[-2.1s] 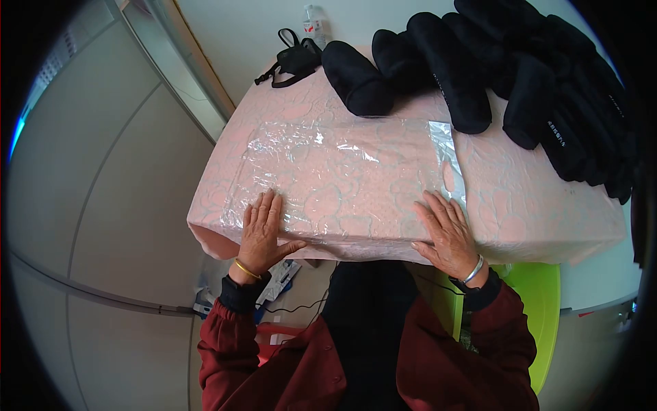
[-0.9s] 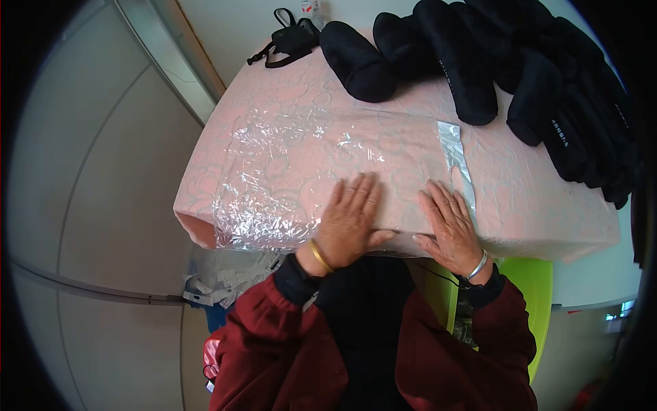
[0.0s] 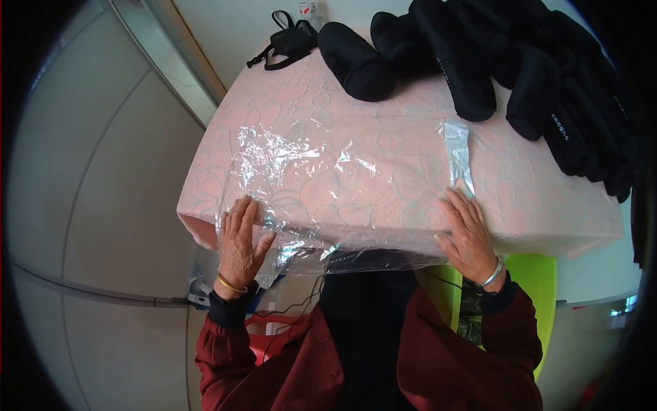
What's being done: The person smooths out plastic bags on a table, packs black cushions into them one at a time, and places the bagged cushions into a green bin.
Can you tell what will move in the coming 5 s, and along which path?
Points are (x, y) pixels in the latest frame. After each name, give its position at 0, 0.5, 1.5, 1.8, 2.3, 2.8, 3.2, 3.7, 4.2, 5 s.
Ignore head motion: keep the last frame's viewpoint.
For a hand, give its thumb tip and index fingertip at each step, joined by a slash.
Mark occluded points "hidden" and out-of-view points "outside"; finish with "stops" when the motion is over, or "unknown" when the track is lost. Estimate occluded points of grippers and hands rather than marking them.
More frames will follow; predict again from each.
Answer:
left hand: (278, 235)/(254, 200) (376, 236)/(368, 187) (290, 224)/(260, 185) (285, 224)/(260, 191) (335, 233)/(325, 198) (342, 232)/(336, 199) (343, 233)/(337, 198) (314, 231)/(284, 180) (270, 215)/(248, 189) (234, 231)/(216, 218)
right hand: (439, 237)/(444, 198) (416, 230)/(416, 190) (417, 235)/(418, 193) (418, 235)/(419, 194) unknown

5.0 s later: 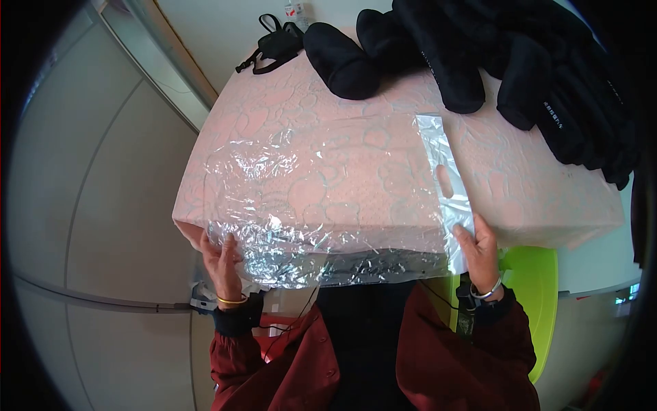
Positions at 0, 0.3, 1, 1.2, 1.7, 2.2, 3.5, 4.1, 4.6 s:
clear plastic bag with white handle strip: (331, 193) (322, 178) (312, 177) (314, 171) (318, 179) (324, 175) (320, 173) (288, 179) (284, 173)
left hand: (225, 234)/(208, 222) (224, 190)/(197, 173) (384, 246)/(374, 197) (296, 224)/(292, 190) (353, 237)/(351, 205) (235, 232)/(233, 211) (302, 240)/(300, 205) (218, 226)/(213, 208) (225, 220)/(218, 201)
right hand: (454, 229)/(452, 216) (461, 198)/(462, 175) (413, 232)/(404, 189) (419, 230)/(410, 188) (410, 234)/(392, 204) (424, 226)/(402, 206) (372, 295)/(364, 258) (385, 247)/(379, 208) (367, 257)/(357, 212)

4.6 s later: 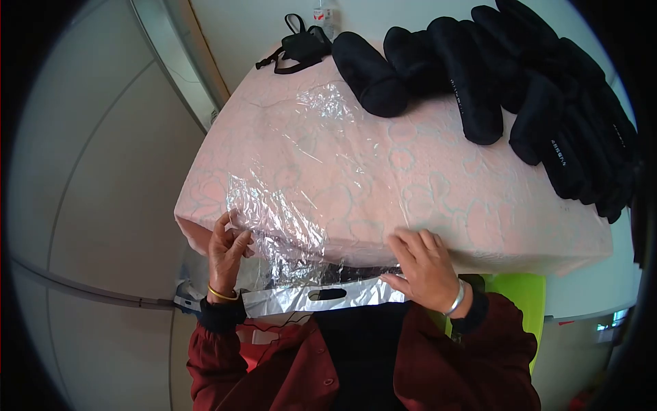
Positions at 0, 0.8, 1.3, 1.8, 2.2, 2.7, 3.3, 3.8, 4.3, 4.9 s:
clear plastic bag with white handle strip: (316, 190) (324, 177) (325, 178) (327, 185) (327, 186) (322, 191) (317, 200) (328, 202) (337, 216) (341, 206)
left hand: (244, 231)/(236, 210) (336, 248)/(339, 207) (263, 235)/(251, 196) (278, 237)/(263, 202) (265, 242)/(246, 211) (269, 252)/(248, 223) (375, 268)/(364, 216) (290, 234)/(266, 194) (320, 266)/(307, 220) (316, 235)/(299, 189)
right hand: (392, 280)/(389, 237) (393, 259)/(399, 206) unknown

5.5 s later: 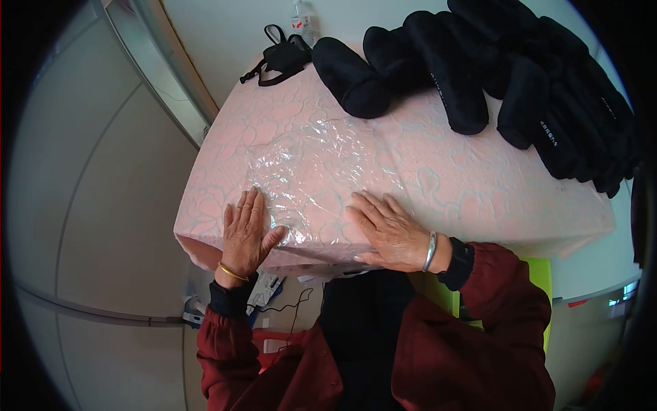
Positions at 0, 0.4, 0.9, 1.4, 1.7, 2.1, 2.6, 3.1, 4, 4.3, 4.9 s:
clear plastic bag with white handle strip: (326, 209) (323, 211) (333, 218) (336, 216) (335, 216) (334, 215) (333, 216) (333, 217) (334, 220) stops
left hand: (284, 230)/(257, 194) (285, 229)/(257, 195) (297, 232)/(273, 197) (301, 233)/(281, 199) stops
right hand: (363, 257)/(356, 208) (387, 242)/(388, 191) (392, 219)/(398, 173) (397, 217)/(401, 183) (400, 207)/(405, 180) (399, 210)/(403, 194) (399, 211)/(403, 200) (398, 215)/(402, 202) (400, 214)/(404, 203) (397, 218)/(404, 210) (404, 214)/(408, 210)

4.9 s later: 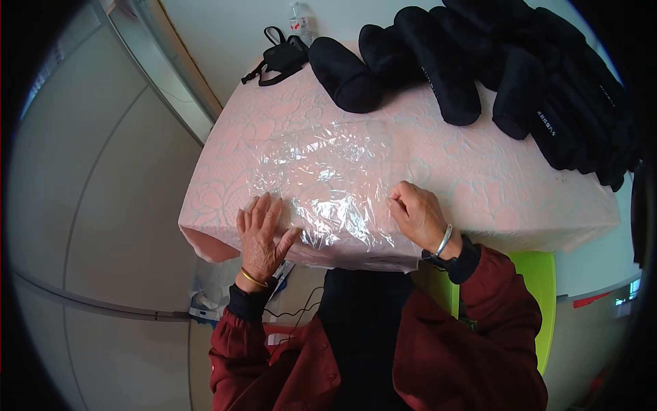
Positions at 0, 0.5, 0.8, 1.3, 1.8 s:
clear plastic bag with white handle strip: (328, 211) (300, 201) (288, 217) (295, 228) (296, 236)
left hand: (299, 232)/(279, 199) (338, 260)/(313, 187) (337, 271)/(312, 189) (325, 284)/(317, 201) (329, 291)/(331, 218)
right hand: (393, 202)/(396, 198) (372, 238)/(375, 235) (357, 267)/(362, 263) (363, 268)/(371, 270) (358, 278)/(367, 280)

